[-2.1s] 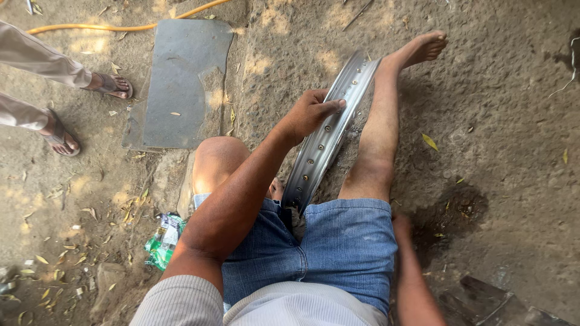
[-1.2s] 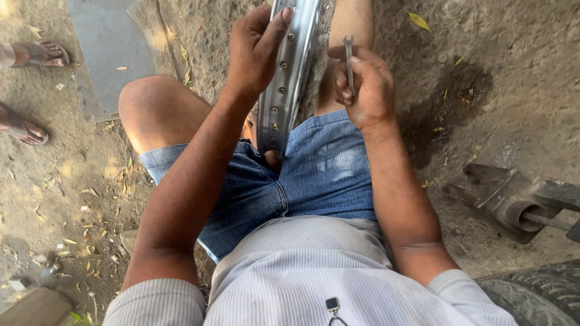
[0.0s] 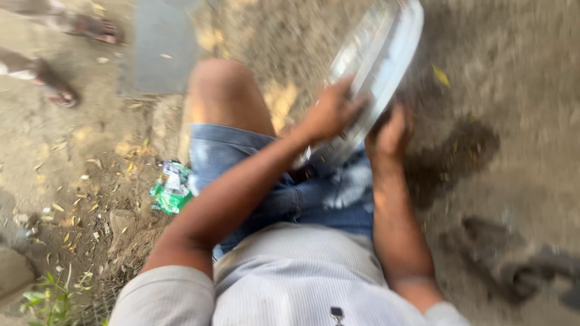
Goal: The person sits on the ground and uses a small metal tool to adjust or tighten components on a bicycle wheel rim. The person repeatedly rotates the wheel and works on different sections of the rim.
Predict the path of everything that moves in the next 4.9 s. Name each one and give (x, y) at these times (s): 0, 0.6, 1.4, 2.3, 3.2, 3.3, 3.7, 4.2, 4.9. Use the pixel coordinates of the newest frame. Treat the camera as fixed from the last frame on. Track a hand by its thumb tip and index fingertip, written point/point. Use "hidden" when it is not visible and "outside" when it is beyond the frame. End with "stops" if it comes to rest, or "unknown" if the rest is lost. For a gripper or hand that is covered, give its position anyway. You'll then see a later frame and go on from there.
silver spoked wheel rim: (367, 89) (355, 88) (353, 101) (355, 94) (360, 98) stops
left hand: (367, 98)/(362, 79) (371, 102)/(363, 109) (375, 104)/(372, 111) (392, 108)/(383, 112) (383, 106)/(382, 111) (385, 108)/(383, 113) (388, 106)/(382, 109) (391, 103)/(385, 108) (391, 107)/(389, 108)
right hand: (388, 99)/(385, 92) (399, 118)/(391, 107) (388, 113)/(385, 106) (421, 70)/(407, 61) (393, 127)/(383, 112) (404, 137)/(391, 119) (426, 54)/(406, 43) (400, 124)/(397, 119) (418, 119)/(410, 109)

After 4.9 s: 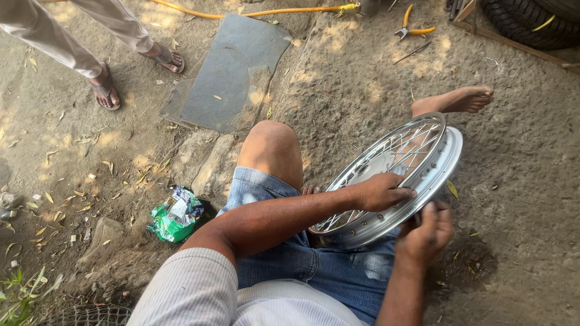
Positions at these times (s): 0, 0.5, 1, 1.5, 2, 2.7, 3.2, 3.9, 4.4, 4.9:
silver spoked wheel rim: (390, 179) (391, 179) (392, 178) (388, 177) (394, 180) (403, 178) (404, 178) (395, 191) (401, 179) (401, 181)
left hand: (414, 195)/(409, 196) (417, 195)/(408, 195) (416, 193)/(410, 198) (415, 195)/(408, 198) (431, 190)/(423, 188) (437, 188)/(433, 188) (440, 189)/(432, 191) (418, 207)/(412, 212) (422, 196)/(412, 199) (420, 197)/(417, 199)
right hand: (436, 210)/(430, 200) (445, 174)/(437, 160) (413, 217)/(418, 210) (439, 159)/(424, 149) (411, 200)/(430, 195) (429, 197)/(435, 191) (441, 181)/(441, 175) (432, 222)/(436, 222) (423, 218)/(424, 220) (441, 196)/(441, 187)

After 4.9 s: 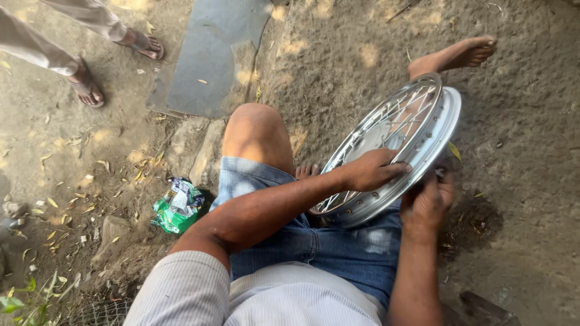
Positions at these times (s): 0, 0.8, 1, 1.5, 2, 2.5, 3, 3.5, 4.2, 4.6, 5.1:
silver spoked wheel rim: (388, 149) (392, 144) (392, 140) (388, 138) (386, 139) (388, 137) (383, 139) (389, 132) (371, 151) stops
left hand: (409, 164)/(407, 166) (411, 162)/(403, 171) (417, 161)/(413, 158) (415, 158)/(408, 165) (415, 156)/(410, 163) (418, 156)/(414, 156) (416, 153)/(412, 146) (412, 139)/(415, 140) (396, 145)/(399, 144) (394, 146)/(401, 142) (398, 146)/(403, 141)
right hand: (431, 162)/(431, 151) (441, 152)/(443, 138) (439, 155)/(440, 146) (416, 182)/(412, 179) (414, 181)/(415, 171) (426, 164)/(430, 155) (441, 154)/(445, 133) (354, 194)/(356, 192) (358, 198)/(355, 193) stops

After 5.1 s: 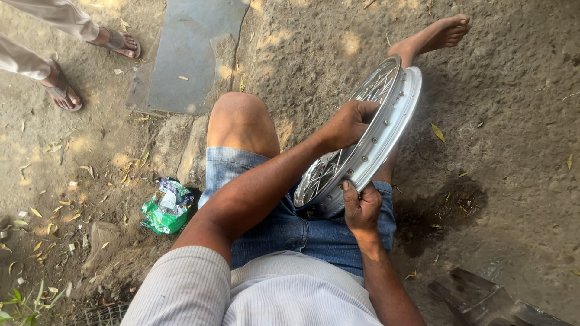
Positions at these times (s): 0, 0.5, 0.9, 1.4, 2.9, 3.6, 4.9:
small metal spanner: hidden (406, 165) (410, 134) stops
right hand: (349, 183)/(347, 179) (385, 148)/(394, 154) (388, 125)/(395, 113) (392, 129)/(395, 116) stops

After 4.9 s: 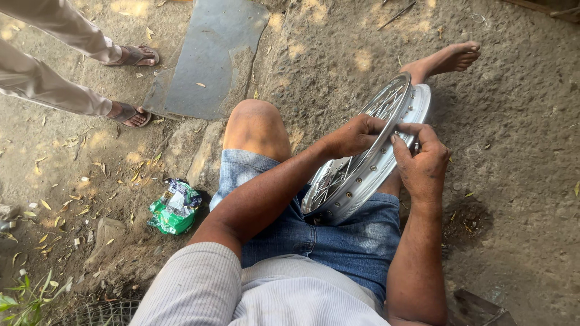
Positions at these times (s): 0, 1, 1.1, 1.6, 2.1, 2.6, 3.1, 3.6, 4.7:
small metal spanner: (417, 147) (414, 143) (415, 144) (420, 144) (411, 142) (411, 137) (420, 138) (414, 137) (406, 135)
right hand: (395, 138)/(403, 128) (394, 134)/(399, 127) (397, 133)/(401, 127) (396, 134)/(401, 127) (392, 135)/(398, 127) (399, 133)/(403, 129) (393, 135)/(401, 128) (391, 132)/(399, 123) (389, 126)/(396, 122)

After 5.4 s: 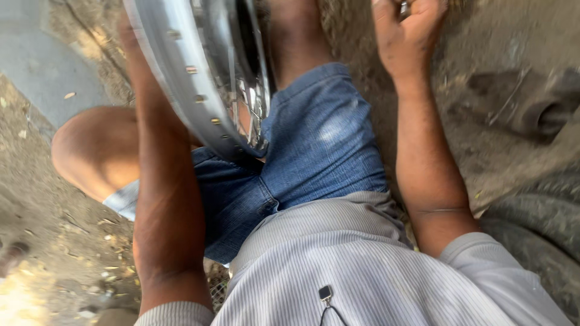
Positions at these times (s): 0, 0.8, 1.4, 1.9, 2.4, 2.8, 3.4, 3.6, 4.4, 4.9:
silver spoked wheel rim: (204, 59) (228, 17) (242, 10) (239, 22) (198, 49) (215, 47) (200, 51) (207, 65) (195, 51) (192, 53)
small metal spanner: (403, 8) (372, 60) (362, 75) (378, 88) (415, 121) (528, 222) (372, 127) (244, 23) (217, 1) (200, 27)
left hand: (130, 7)/outside (169, 6)/outside (182, 1)/outside (196, 12)/outside (132, 11)/(134, 14) outside outside/(171, 7) (171, 14)/(177, 7) (166, 16)/(179, 39) (160, 17)/(171, 29)
right hand: outside/(395, 14) (351, 56)/(356, 55) (364, 74)/(364, 69) unknown

